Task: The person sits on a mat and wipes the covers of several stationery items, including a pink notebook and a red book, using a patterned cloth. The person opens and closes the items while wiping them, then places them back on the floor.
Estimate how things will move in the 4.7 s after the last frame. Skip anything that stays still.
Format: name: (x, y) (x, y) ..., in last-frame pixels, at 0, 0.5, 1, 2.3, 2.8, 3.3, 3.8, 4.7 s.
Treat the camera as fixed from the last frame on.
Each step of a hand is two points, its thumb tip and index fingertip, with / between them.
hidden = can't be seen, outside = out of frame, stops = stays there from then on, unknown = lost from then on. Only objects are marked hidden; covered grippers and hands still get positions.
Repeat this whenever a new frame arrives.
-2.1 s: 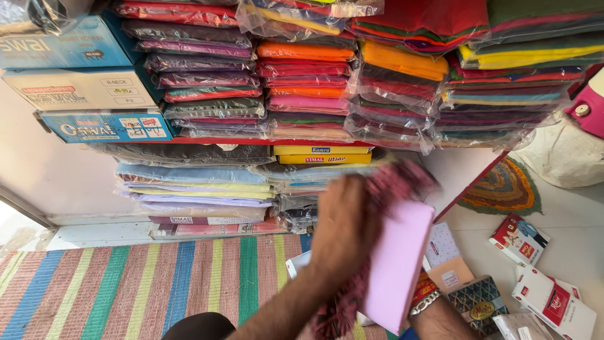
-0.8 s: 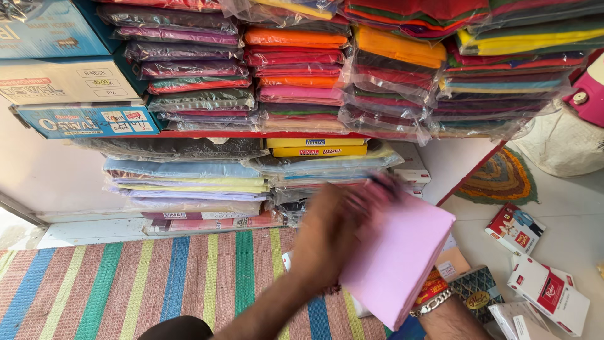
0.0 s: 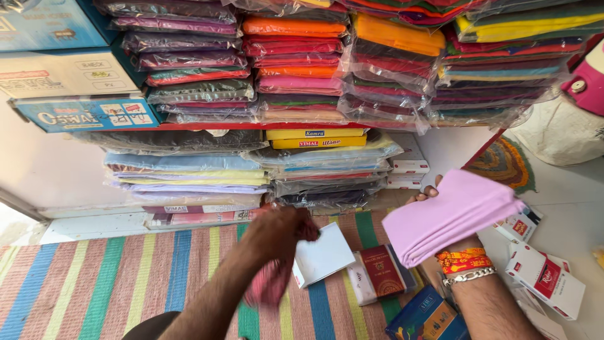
folded pink fabric: (451, 215) (326, 223) (297, 217) (313, 217) (311, 209) (306, 160) (320, 178) (320, 195)
maroon patterned cloth: (276, 264) (246, 269) stops
white box with translucent front: (322, 254) (322, 254) (322, 254) (322, 254) (329, 235) (367, 202) (447, 130) (402, 143)
left hand: (308, 234)/(315, 229) (325, 210)/(311, 179) (298, 207)/(285, 200) (300, 216)/(307, 207) (296, 212)/(306, 200) (297, 167)/(292, 163) (291, 178)/(294, 172) (292, 193)/(287, 187)
right hand: (434, 170)/(417, 168) (339, 196)/(337, 179) (327, 196)/(349, 177) (313, 254)/(320, 259) (321, 225)/(333, 235) (362, 205)/(380, 204) (454, 157)/(467, 155) (428, 158)/(404, 144)

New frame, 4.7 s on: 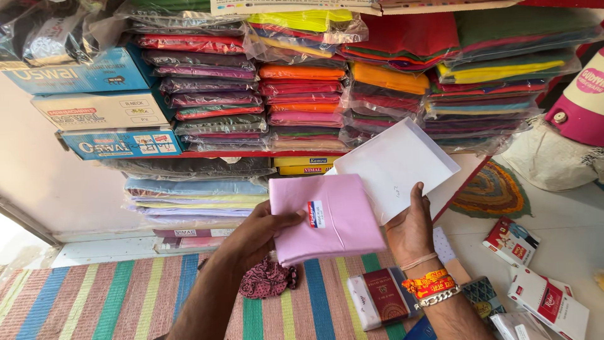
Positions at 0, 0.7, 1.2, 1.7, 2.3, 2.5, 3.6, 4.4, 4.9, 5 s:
folded pink fabric: (326, 217) (319, 212) (319, 207) (329, 213) (327, 213) (336, 210) (365, 221) (325, 210) (318, 201) (315, 198)
white box with translucent front: (396, 170) (404, 165) (402, 167) (398, 163) (395, 153) (409, 145) (421, 154) (378, 133) (390, 129) (390, 127)
left hand: (300, 215)/(295, 211) (296, 212)/(290, 204) (301, 208)/(294, 204) (315, 209)/(310, 197) (313, 207)/(307, 196) (324, 209)/(316, 195) (358, 232)/(361, 218) (314, 204)/(306, 194) (301, 199)/(292, 193) (297, 194)/(294, 190)
right hand: (421, 183)/(400, 172) (387, 194)/(400, 168) (391, 196)/(397, 172) (381, 202)/(395, 168) (381, 206)/(429, 166) (388, 197)/(446, 172) (398, 199)/(409, 198) (374, 203)/(399, 170) (377, 199)/(422, 156) (375, 202)/(421, 156)

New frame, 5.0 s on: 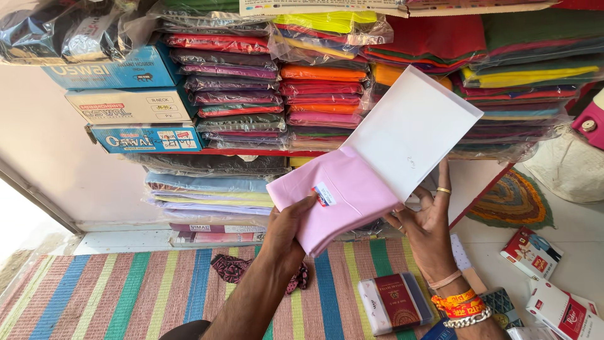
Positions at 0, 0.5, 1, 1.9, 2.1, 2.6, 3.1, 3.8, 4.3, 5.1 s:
folded pink fabric: (332, 199) (339, 200) (343, 200) (335, 201) (333, 204) (334, 215) (334, 213) (322, 221) (321, 237) (327, 239)
white box with translucent front: (412, 130) (410, 138) (408, 142) (408, 176) (396, 188) (412, 215) (427, 216) (408, 222) (399, 233) (406, 234)
left hand: (315, 195)/(311, 190) (322, 204)/(314, 203) (326, 204)/(313, 200) (323, 203)/(319, 195) (327, 205)/(320, 191) (321, 216)/(316, 194) (317, 214)/(315, 197) (320, 206)/(316, 175) (312, 220)/(326, 195) (318, 212)/(335, 198)
right hand: (394, 206)/(444, 161) (397, 203)/(437, 161) (402, 206)/(424, 179) (379, 232)/(403, 184) (380, 236)/(399, 185) (463, 204)/(444, 196) (480, 210)/(458, 193) (453, 208)/(435, 198) (441, 211)/(425, 207) (450, 212)/(434, 202)

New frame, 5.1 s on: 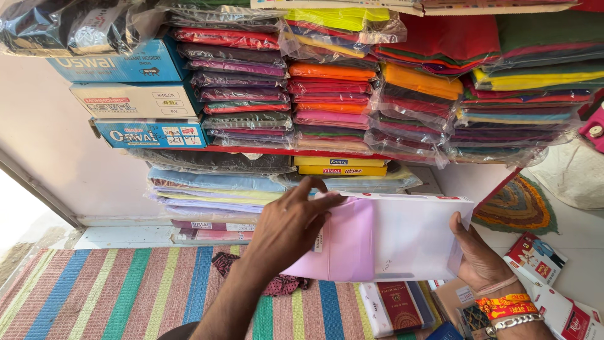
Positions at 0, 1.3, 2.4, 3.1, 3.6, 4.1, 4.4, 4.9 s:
folded pink fabric: (332, 240) (323, 255) (321, 215) (320, 219) (320, 220) (325, 217) (343, 201) (358, 202)
white box with translucent front: (411, 237) (404, 244) (405, 224) (404, 227) (402, 230) (402, 227) (410, 219) (427, 215)
left hand: (323, 213)/(341, 199) (327, 221)/(334, 186) (308, 215)/(300, 204) (305, 216)/(300, 206) (306, 216)/(304, 212) (316, 214)/(306, 206) (336, 222)/(337, 200) (343, 229)/(347, 185)
right hand: (456, 216)/(440, 205) (440, 217)/(424, 213) (456, 208)/(433, 208) (457, 209)/(430, 208) (451, 207)/(429, 212) (455, 208)/(431, 207) (452, 220)/(444, 200) (465, 222)/(456, 203)

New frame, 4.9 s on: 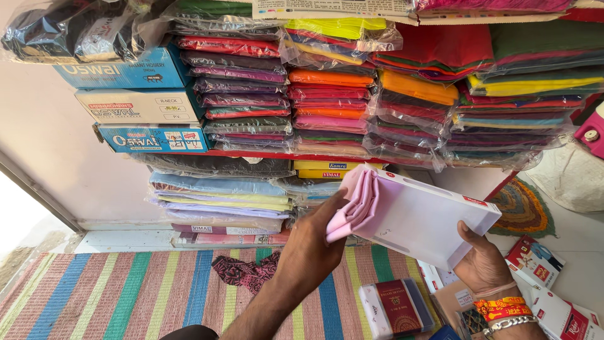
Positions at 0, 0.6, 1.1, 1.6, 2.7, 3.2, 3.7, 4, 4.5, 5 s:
folded pink fabric: (357, 206) (331, 224) (341, 230) (345, 228) (371, 232) (383, 233) (401, 215) (387, 220) (373, 225) (369, 254)
white box with translucent front: (425, 219) (417, 230) (415, 234) (404, 233) (393, 234) (386, 233) (397, 211) (382, 216) (368, 217) (366, 245)
left hand: (342, 232)/(346, 189) (316, 226)/(317, 217) (326, 230)/(326, 215) (325, 198)/(317, 204) (333, 238)/(327, 225) (339, 234)/(333, 219) (323, 195)/(322, 184) (356, 221)/(321, 177) (309, 182)/(305, 184) (333, 187)/(336, 187)
right hand: (462, 225)/(453, 207) (461, 219)/(448, 205) (464, 218)/(448, 208) (450, 218)/(433, 211) (441, 216)/(423, 210) (437, 219)/(415, 216) (447, 210)/(423, 203) (430, 217)/(405, 210) (403, 227)/(405, 207) (386, 220)/(396, 181)

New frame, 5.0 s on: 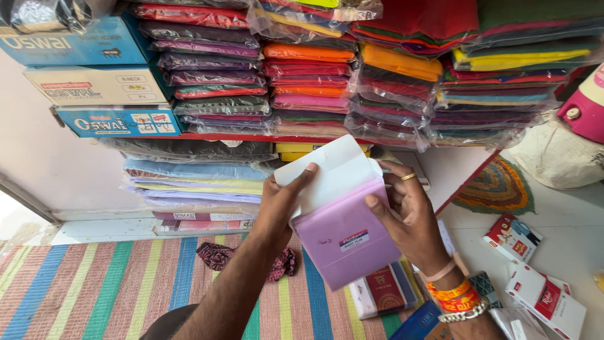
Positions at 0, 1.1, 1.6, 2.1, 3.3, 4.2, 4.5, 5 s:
folded pink fabric: (349, 236) (370, 243) (374, 250) (370, 249) (369, 248) (339, 238) (330, 236) (331, 230)
maroon patterned cloth: (255, 262) (255, 262) (255, 262) (255, 262) (255, 262) (255, 262) (255, 262) (285, 217)
white box with translucent front: (346, 227) (368, 237) (373, 243) (369, 242) (369, 242) (340, 232) (333, 230) (334, 224)
left hand: (312, 169)/(316, 168) (313, 180)/(335, 174) (323, 189)/(330, 183) (341, 205)/(345, 192) (348, 220)/(362, 205) (293, 191)/(286, 200) (286, 263)/(282, 251) (277, 275)/(267, 246)
right hand: (365, 201)/(376, 161) (407, 188)/(405, 172) (404, 197)/(399, 178) (385, 201)/(386, 175) (403, 211)/(389, 190) (352, 201)/(347, 198) (353, 203)/(348, 199) (359, 196)/(351, 198)

